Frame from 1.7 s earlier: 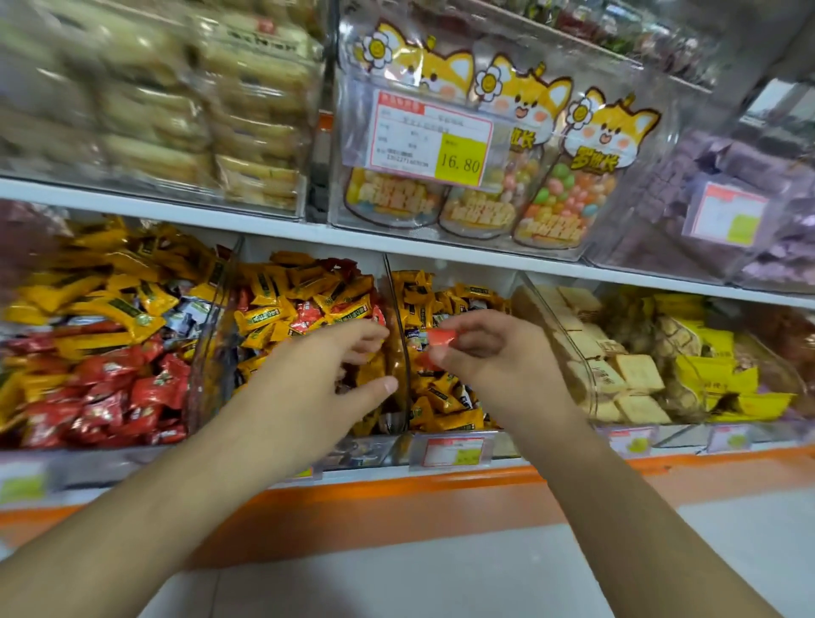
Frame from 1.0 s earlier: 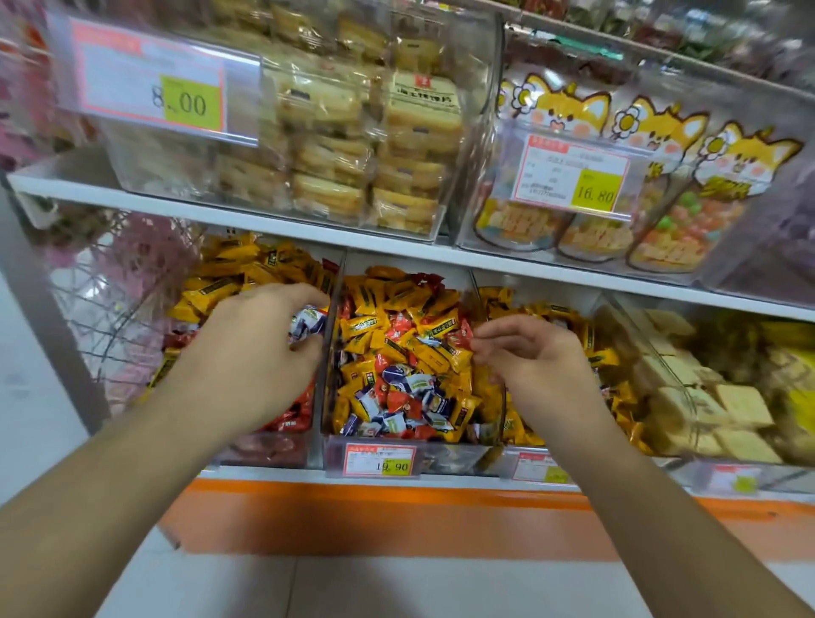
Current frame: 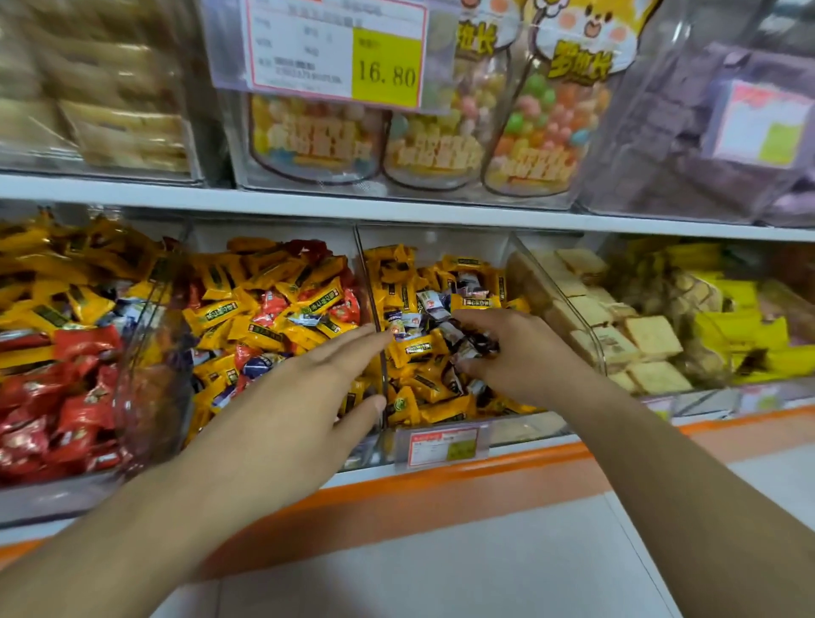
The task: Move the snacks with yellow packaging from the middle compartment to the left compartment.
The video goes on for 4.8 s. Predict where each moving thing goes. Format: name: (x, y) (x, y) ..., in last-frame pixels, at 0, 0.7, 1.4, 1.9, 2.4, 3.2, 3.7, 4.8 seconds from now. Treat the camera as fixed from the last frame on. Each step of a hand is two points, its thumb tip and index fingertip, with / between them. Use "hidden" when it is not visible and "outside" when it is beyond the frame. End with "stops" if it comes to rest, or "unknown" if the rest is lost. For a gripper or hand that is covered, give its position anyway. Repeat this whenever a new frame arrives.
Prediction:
white candy with dark blue ends: hidden (482, 328) (363, 310) hidden hidden hidden hidden hidden
left hand: (390, 392)/(398, 310) (382, 391)/(393, 309) (252, 321)/(258, 313) (329, 369)/(353, 310) (388, 373)/(401, 305) (384, 377)/(402, 311) (370, 368)/(390, 318) (255, 322)/(282, 281)
right hand: (459, 361)/(451, 309) (477, 337)/(471, 316) (359, 325)/(350, 296) (449, 318)/(439, 284) (479, 316)/(469, 326) (461, 297)/(455, 282) (471, 300)/(470, 283) (376, 317)/(359, 283)

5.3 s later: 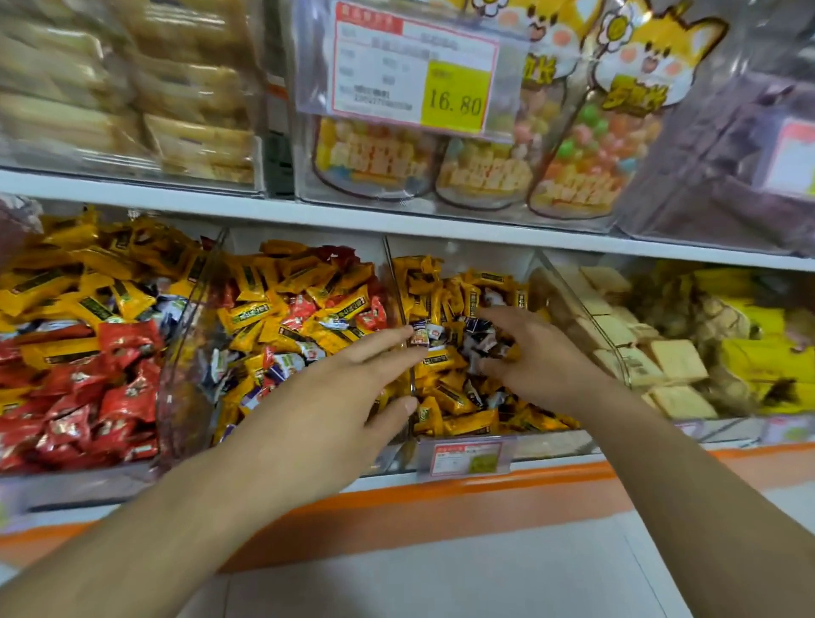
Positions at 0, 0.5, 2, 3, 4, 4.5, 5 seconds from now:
white and blue wrapped candy: hidden hidden (493, 335) (361, 316) hidden hidden hidden
white candy with red mark: hidden hidden hidden hidden hidden (474, 348) (464, 305)
left hand: (422, 394)/(440, 330) (419, 398)/(440, 334) (420, 401)/(439, 335) (248, 316)/(247, 310) (427, 408)/(450, 342) (424, 413)/(447, 347) (412, 379)/(424, 324)
right hand: (476, 358)/(477, 307) (477, 351)/(471, 329) (484, 342)/(482, 334) (335, 321)/(330, 318) (482, 351)/(478, 328) (480, 358)/(461, 348) (451, 321)/(474, 319)

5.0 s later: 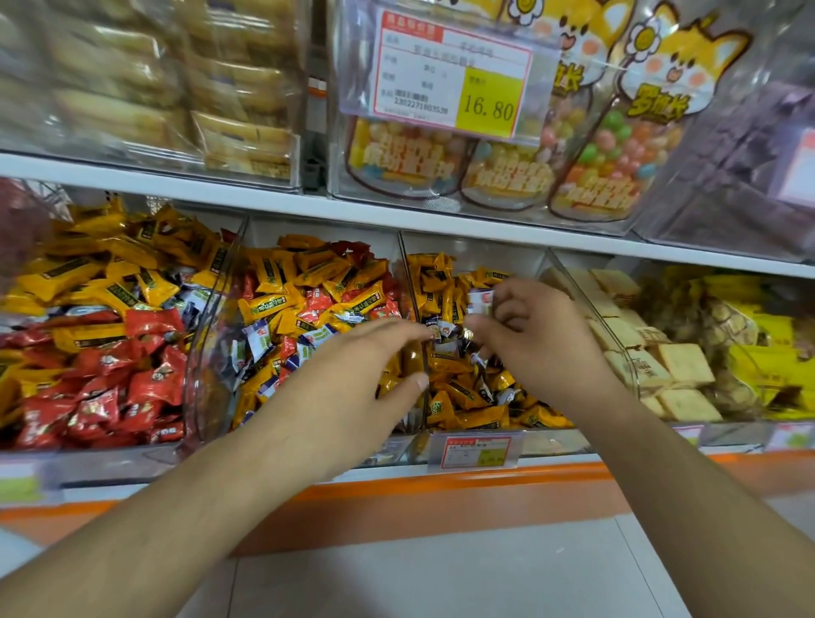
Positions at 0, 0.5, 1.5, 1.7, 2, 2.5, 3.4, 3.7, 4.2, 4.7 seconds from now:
white and purple candy with green stripe: hidden hidden (450, 340) (455, 335) (468, 312) (347, 346) hidden hidden hidden hidden
white and purple wrapped candy: hidden hidden hidden hidden hidden hidden hidden (439, 337) (469, 311) (402, 317)
left hand: (429, 372)/(441, 320) (340, 328)/(332, 295) (428, 388)/(442, 315) (426, 385)/(441, 315) (411, 357)/(420, 311) (340, 317)/(341, 297) (425, 387)/(443, 315) (423, 391)/(446, 318) (423, 392)/(443, 318) (378, 342)/(366, 330)
right hand: (466, 318)/(488, 316) (477, 317)/(463, 300) (466, 336)/(456, 339) (467, 335)/(463, 335) (481, 303)/(481, 300) (358, 326)/(360, 317) (472, 325)/(459, 310) (440, 350)/(426, 322) (470, 317)/(468, 303) (397, 320)/(401, 316)

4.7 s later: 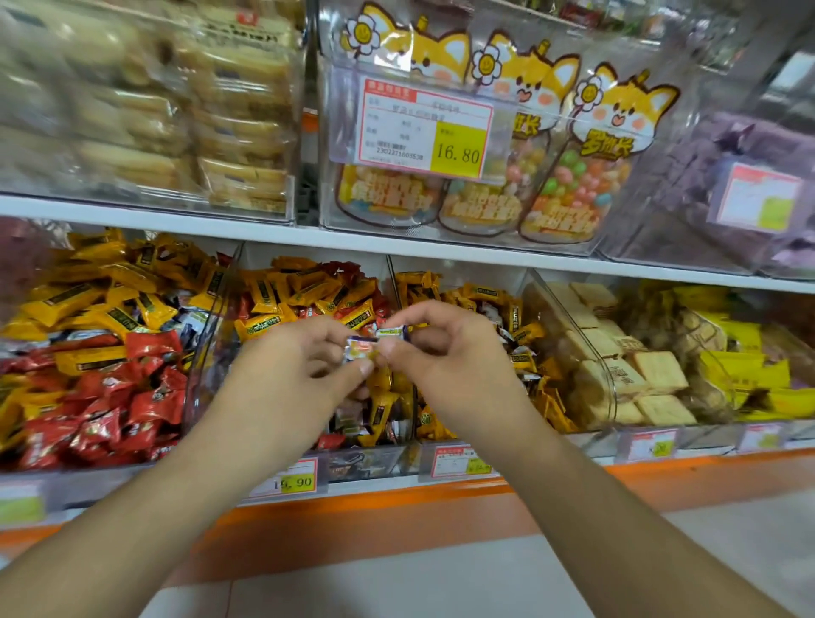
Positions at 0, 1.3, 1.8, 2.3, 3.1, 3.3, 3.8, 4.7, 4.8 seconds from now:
white and purple wrapped candy: hidden (488, 367) (484, 368) (490, 364) (398, 312) hidden hidden hidden hidden
left hand: (368, 357)/(357, 347) (424, 403)/(442, 346) (419, 404)/(437, 341) (419, 405)/(437, 341) (329, 343)/(333, 333) (288, 327)/(296, 285) (417, 403)/(436, 341) (311, 348)/(334, 299) (339, 358)/(361, 308)
right hand: (385, 337)/(389, 333) (479, 367)/(481, 351) (494, 364)/(485, 356) (501, 367)/(483, 358) (401, 324)/(406, 313) (413, 321)/(401, 302) (465, 390)/(466, 395) (416, 329)/(407, 321) (443, 337)/(433, 332)

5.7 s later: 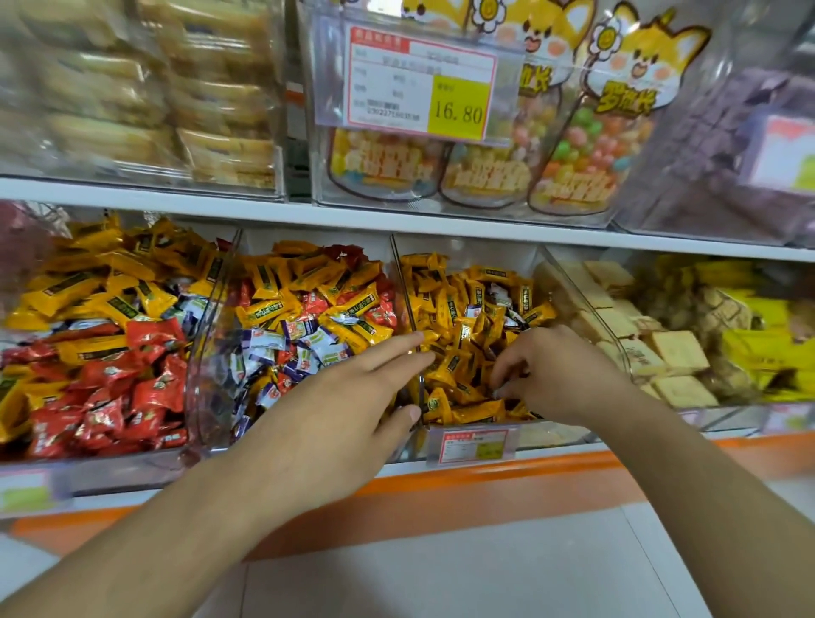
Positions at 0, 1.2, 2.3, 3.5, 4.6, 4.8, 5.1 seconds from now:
purple-edged wrapped candy: hidden (538, 360) (393, 331) hidden hidden hidden hidden
white and blue wrapped candy: hidden hidden hidden hidden (463, 320) (383, 342) hidden
left hand: (427, 402)/(447, 334) (437, 377)/(442, 315) (407, 341)/(410, 318) (432, 370)/(432, 307) (412, 345)/(410, 298) (402, 346)/(409, 329) (397, 363)/(411, 296)
right hand: (499, 389)/(489, 389) (535, 376)/(524, 347) (412, 335)/(412, 319) (456, 327)/(465, 320) (474, 311)/(479, 317) (425, 322)/(417, 325) (485, 311)/(471, 285)

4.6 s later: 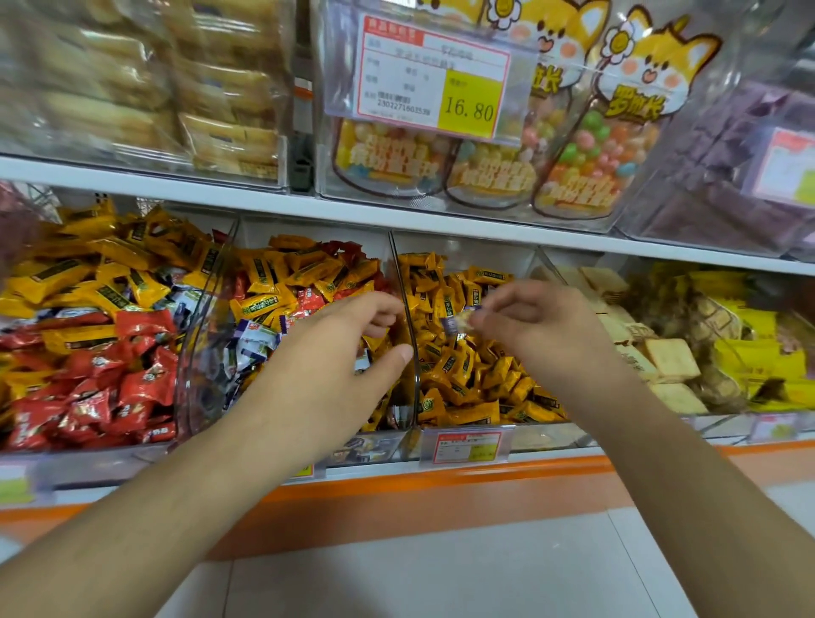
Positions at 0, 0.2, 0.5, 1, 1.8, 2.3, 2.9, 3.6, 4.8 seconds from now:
white and blue wrapped candy: (461, 321) (381, 340) hidden hidden hidden hidden hidden hidden hidden
white candy with dark blue ends: hidden hidden hidden hidden hidden hidden hidden (508, 326) (433, 308)
left hand: (410, 344)/(409, 297) (399, 345)/(407, 328) (394, 362)/(410, 295) (419, 377)/(437, 320) (412, 354)/(427, 297) (430, 366)/(435, 302) (422, 361)/(434, 302) (414, 360)/(431, 294) (414, 327)/(414, 284)
right hand: (472, 312)/(477, 319) (424, 322)/(415, 325) (482, 313)/(469, 287) (495, 323)/(484, 324) (530, 309)/(519, 295) (486, 314)/(488, 281) (505, 302)/(506, 295) (525, 309)/(503, 290) (449, 314)/(446, 297)

